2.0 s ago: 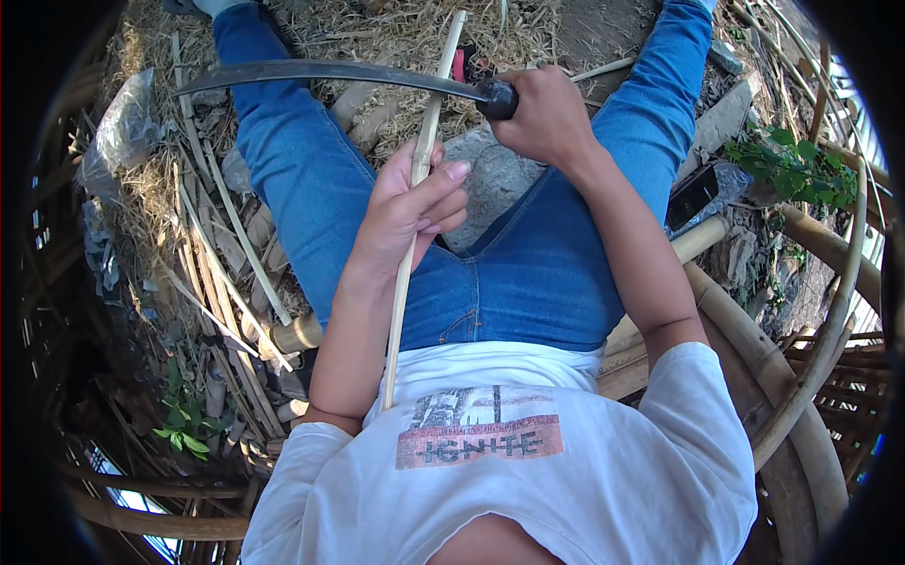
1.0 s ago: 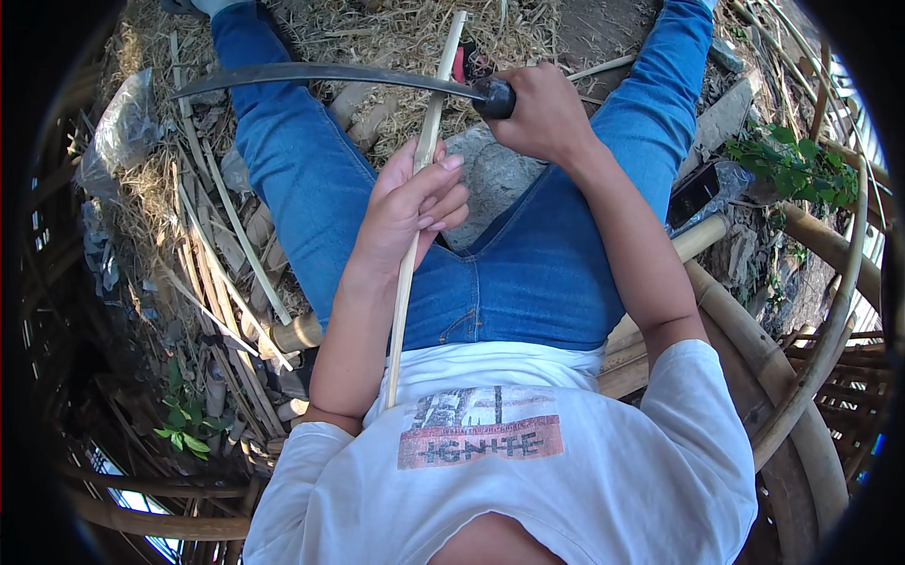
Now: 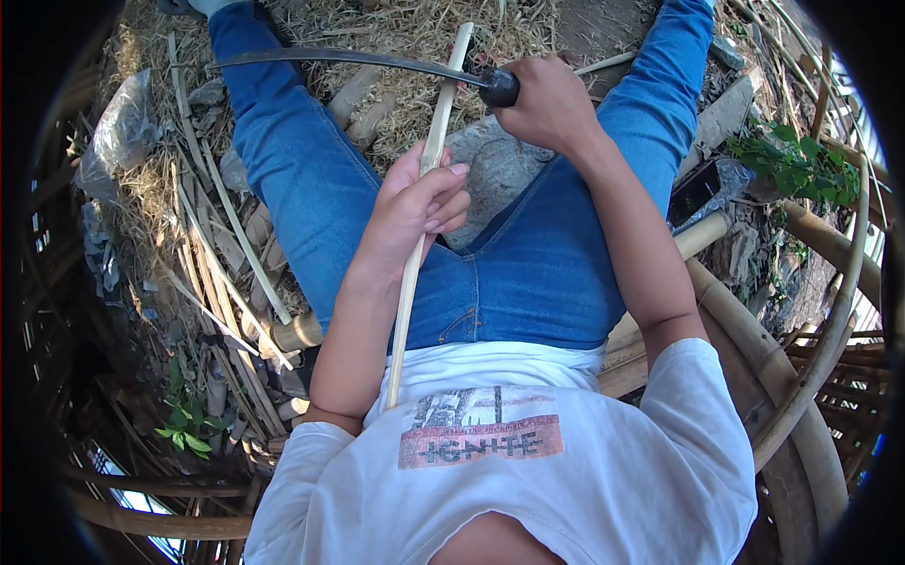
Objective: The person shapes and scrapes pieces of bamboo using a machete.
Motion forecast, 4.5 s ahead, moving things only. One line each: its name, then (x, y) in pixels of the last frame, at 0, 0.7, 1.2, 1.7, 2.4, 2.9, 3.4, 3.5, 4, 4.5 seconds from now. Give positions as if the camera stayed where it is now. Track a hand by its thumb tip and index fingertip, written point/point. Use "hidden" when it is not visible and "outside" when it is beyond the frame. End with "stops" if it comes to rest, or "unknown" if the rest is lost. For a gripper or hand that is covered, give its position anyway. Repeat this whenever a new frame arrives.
black-handled machete: (363, 58) (355, 103) (367, 108) (375, 116) (371, 90) (366, 96) (372, 86) (375, 88) (381, 93) (395, 93)
pale bamboo strip: (420, 215) (425, 217) (426, 220) (427, 222) (428, 218) (424, 221) (428, 219) (428, 220) (429, 224) (435, 227)
left hand: (463, 168)/(450, 167) (461, 165)/(454, 167) (461, 163)/(458, 163) (463, 162)/(458, 166) (462, 162)/(459, 165) (458, 161)/(459, 163) (464, 161)/(463, 166) (462, 160)/(462, 166) (464, 161)/(459, 171) (462, 160)/(473, 170)
right hand: (505, 98)/(507, 91) (500, 122)/(493, 106) (504, 125)/(498, 107) (508, 126)/(500, 108) (501, 115)/(501, 99) (501, 118)/(498, 105) (507, 112)/(511, 99) (507, 113)/(510, 99) (510, 117)/(514, 103) (515, 117)/(518, 103)

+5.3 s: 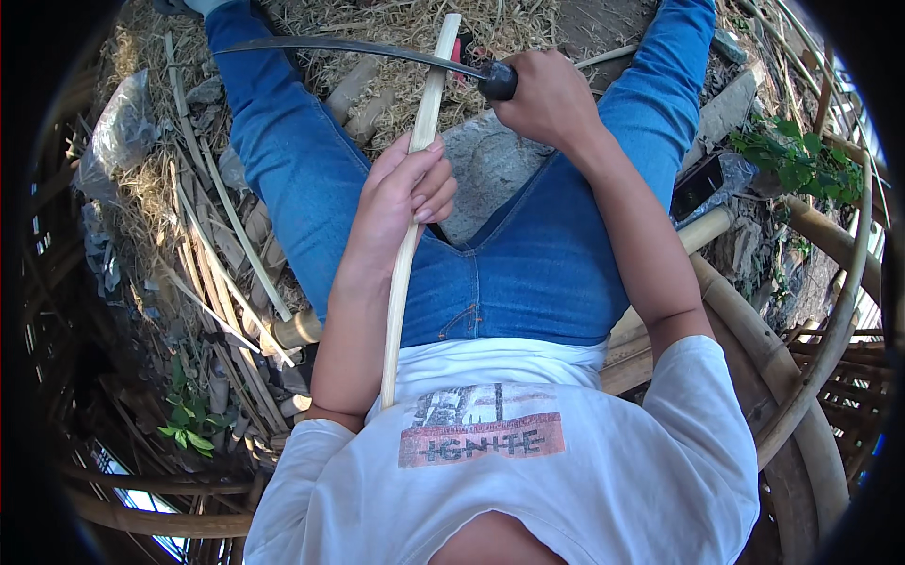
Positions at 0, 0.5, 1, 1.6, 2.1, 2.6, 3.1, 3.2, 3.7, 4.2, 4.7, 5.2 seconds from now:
black-handled machete: (368, 48) (357, 92) (376, 54) (380, 58) (388, 71) (384, 75) (362, 74) (363, 75) (369, 75) (338, 92) (365, 44) (334, 110)
right hand: (505, 96)/(506, 82) (498, 110)/(495, 95) (507, 93)/(506, 78) (502, 93)/(514, 86) (511, 101)/(518, 89) (505, 98)/(512, 86) (500, 101)/(501, 89) (503, 99)/(504, 88) (502, 100)/(507, 92) (486, 117)/(487, 104) (509, 91)/(504, 69) (486, 117)/(483, 100)

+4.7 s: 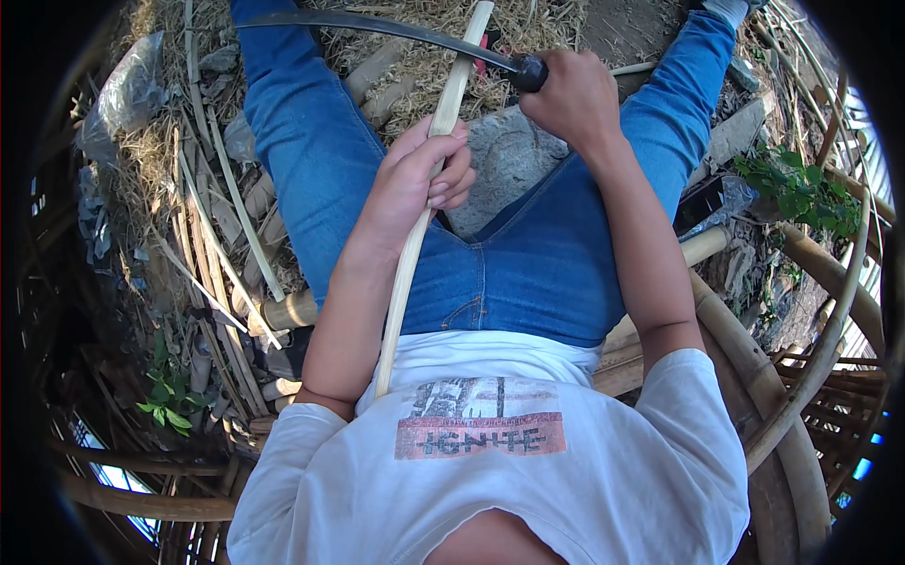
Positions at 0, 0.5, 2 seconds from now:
black-handled machete: (396, 28) (356, 90) (419, 44)
pale bamboo strip: (427, 198) (420, 201) (436, 216)
left hand: (462, 129)/(469, 135) (459, 136)/(461, 143) (483, 146)/(492, 152)
right hand: (532, 93)/(529, 71) (507, 115)/(505, 98) (538, 95)/(538, 84)

